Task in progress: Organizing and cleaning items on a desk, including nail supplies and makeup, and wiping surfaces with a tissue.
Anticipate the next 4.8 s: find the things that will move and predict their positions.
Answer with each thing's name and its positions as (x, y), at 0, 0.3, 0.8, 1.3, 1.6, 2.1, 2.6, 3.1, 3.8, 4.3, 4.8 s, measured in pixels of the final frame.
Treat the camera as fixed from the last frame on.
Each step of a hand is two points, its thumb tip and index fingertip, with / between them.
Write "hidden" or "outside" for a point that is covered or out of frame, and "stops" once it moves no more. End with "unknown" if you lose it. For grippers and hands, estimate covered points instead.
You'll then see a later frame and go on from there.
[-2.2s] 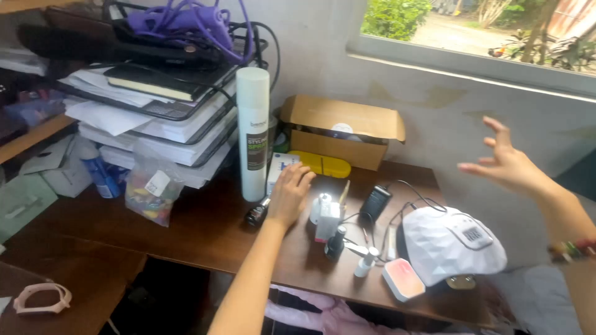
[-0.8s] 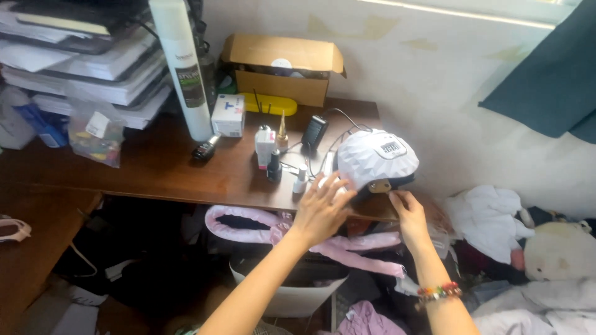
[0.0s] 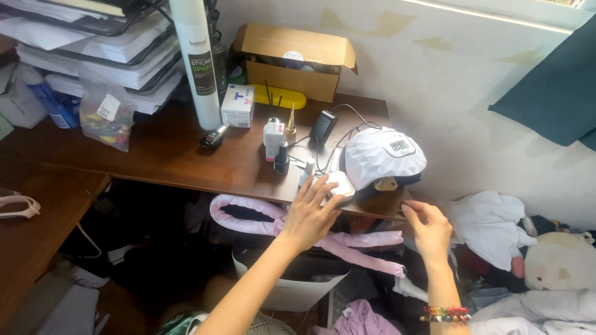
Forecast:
white UV nail lamp: (384, 158) (384, 158) (384, 158) (384, 158) (384, 158) (384, 158) (384, 158) (389, 157) (367, 117) (359, 106) (364, 110)
small translucent stick: (334, 159) (334, 159) (334, 159) (334, 159) (334, 159) (334, 159) (334, 159) (334, 159) hidden hidden (335, 130)
left hand: (338, 213)/(342, 197) (322, 220)/(328, 205) (311, 232)/(316, 215) (309, 235)/(313, 218) (307, 236)/(312, 219) (305, 238)/(310, 221) (301, 243)/(305, 225) (319, 217)/(327, 198) (309, 215)/(315, 195) (294, 226)/(299, 206) (282, 228)/(286, 207)
right hand: (407, 208)/(410, 200) (411, 194)/(414, 193) (393, 185)/(404, 185) (387, 188)/(401, 181) (376, 186)/(389, 183) (376, 191)/(388, 174) (394, 191)/(408, 185) (417, 149)/(417, 132) (397, 128)/(400, 103) (369, 121)/(368, 102) (337, 133)/(344, 125)

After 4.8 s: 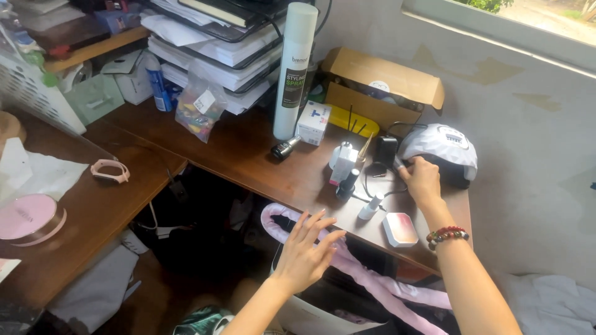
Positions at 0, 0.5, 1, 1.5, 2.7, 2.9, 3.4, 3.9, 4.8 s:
small white case with pink lid: (400, 229) (400, 229) (400, 229) (400, 229) (400, 229) (393, 227) (354, 146) stops
black nail polish bottle: (346, 185) (346, 185) (347, 183) (344, 159) hidden hidden (329, 133) stops
slim white and pink carton: (344, 165) (344, 165) (344, 162) (345, 144) hidden hidden (333, 119) stops
gold bottle with pointed cap: (362, 154) (362, 154) (362, 149) hidden hidden hidden (350, 122) stops
small translucent stick: (400, 165) (371, 169) hidden hidden (364, 177) (364, 177) (369, 178) (375, 179) (334, 145)
left hand: (332, 252)/(342, 233) (336, 188)/(331, 172) (339, 195)/(321, 156) (353, 178)/(330, 124) (331, 131)/(348, 100) (338, 142)/(351, 116) (355, 198)/(354, 190) (353, 192)/(353, 188) (287, 145)/(278, 130)
right hand: (401, 167)/(410, 161) (382, 178)/(382, 169) (363, 166)/(361, 145) (359, 148)/(357, 135) (398, 244)/(379, 203) (389, 244)/(379, 207) (347, 153)/(359, 130) (371, 187)/(371, 177) (349, 148)/(350, 134)

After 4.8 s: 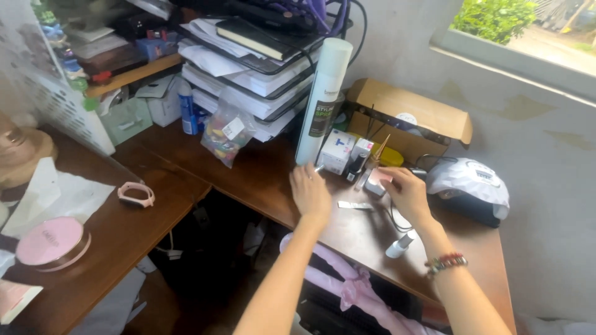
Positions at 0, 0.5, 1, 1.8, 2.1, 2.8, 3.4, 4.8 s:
white nail polish bottle: (399, 246) (399, 246) (379, 186) (357, 179) stops
dark bottle with metallic cap: (316, 170) (345, 170) stops
flat white wrapper strip: (355, 206) (355, 206) (355, 206) (355, 206) (366, 206) (240, 235) (175, 309) hidden
left hand: (317, 178)/(310, 163) (357, 179)/(346, 159) (360, 184)/(338, 159) (338, 180)/(336, 161) (366, 203)/(365, 199) (228, 244)/(233, 237) (169, 317)/(161, 297) outside
right hand: (381, 183)/(382, 169) (418, 261)/(392, 230) (373, 199)/(380, 186) (363, 173)/(377, 170) (403, 162)/(395, 166) (400, 168)/(398, 171) outside/(163, 314) (11, 253)/(4, 247)

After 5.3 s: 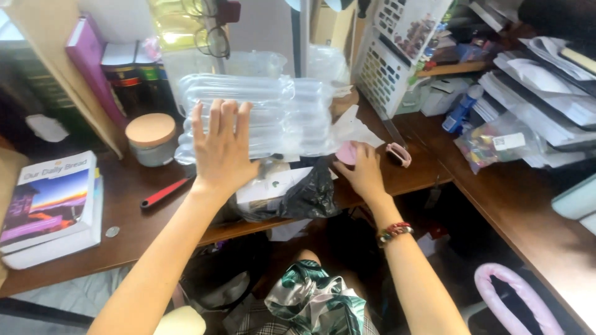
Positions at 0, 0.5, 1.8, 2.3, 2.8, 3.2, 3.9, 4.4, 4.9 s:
round pink compact: (348, 154) (417, 153) (363, 92) (350, 99) stops
clear inflated air packaging: (256, 117) (246, 134) (196, 134) (206, 137) (212, 134) (218, 133) (220, 139) stops
white tissue: (355, 131) (355, 131) (355, 131) (332, 136) (346, 145) (332, 158) hidden hidden hidden
left hand: (259, 156)/(246, 105) (250, 167)/(255, 118) (211, 154)/(207, 117) (215, 157)/(216, 122) (216, 158)/(218, 126) (217, 163)/(218, 128) (209, 161)/(212, 128) stops
right hand: (336, 166)/(351, 142) (394, 163)/(427, 137) (348, 117)/(357, 94) (326, 147)/(336, 120) (347, 140)/(350, 136) (330, 161)/(330, 139) (338, 91)/(348, 81) (369, 104)/(378, 99) (349, 71)/(361, 58)

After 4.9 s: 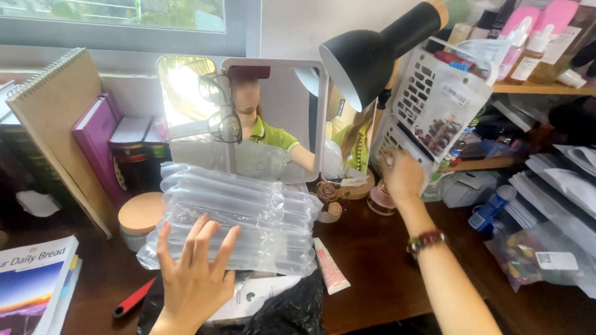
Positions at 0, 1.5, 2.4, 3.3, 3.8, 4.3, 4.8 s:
white tissue: hidden hidden (346, 215) (374, 216) (475, 14) (408, 46) hidden
black desk lamp with wooden stand: (370, 60) (410, 83) (400, 75) (400, 75) (398, 83) (387, 69) (399, 74)
left hand: (223, 263)/(235, 229) (222, 265)/(234, 230) (215, 263)/(232, 239) (225, 272)/(232, 226) (373, 103)/(372, 99) (370, 87)/(375, 70) (358, 76)/(379, 71)
right hand: (378, 160)/(389, 148) (379, 166)/(386, 157) (329, 221)/(345, 200) (374, 197)/(381, 193) (485, 11)/outside (401, 64)/(394, 45) (381, 42)/(374, 48)

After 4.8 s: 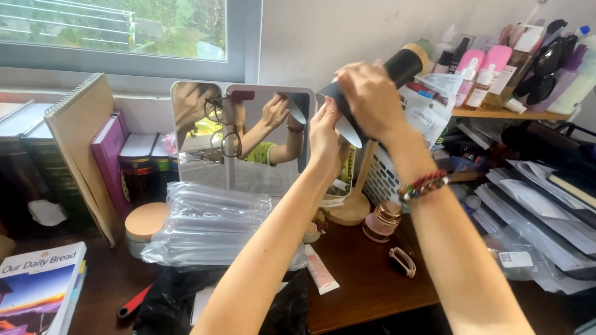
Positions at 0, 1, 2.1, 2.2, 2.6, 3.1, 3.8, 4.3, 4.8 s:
white tissue: hidden hidden (381, 184) (394, 211) (376, 258) (357, 293) (363, 279) stops
pink cosmetic tube: (320, 271) (320, 271) (320, 271) (320, 271) (320, 271) (320, 271) (320, 257) (385, 242) (453, 225)
left hand: (328, 100)/(346, 96) (335, 92)/(341, 104) (336, 96)/(341, 105) (332, 117)/(327, 109) (259, 318)/(256, 240) (263, 334)/(258, 323) (329, 284)/(328, 268) (351, 248)/(365, 224) (344, 232)/(347, 215)
right hand: (343, 74)/(340, 78) (396, 99)/(358, 88) (388, 178)/(384, 171) (406, 205)/(400, 197) (384, 252)/(380, 240) (345, 301)/(357, 277) (376, 276)/(380, 251) (357, 257)/(359, 239) (443, 234)/(460, 230)

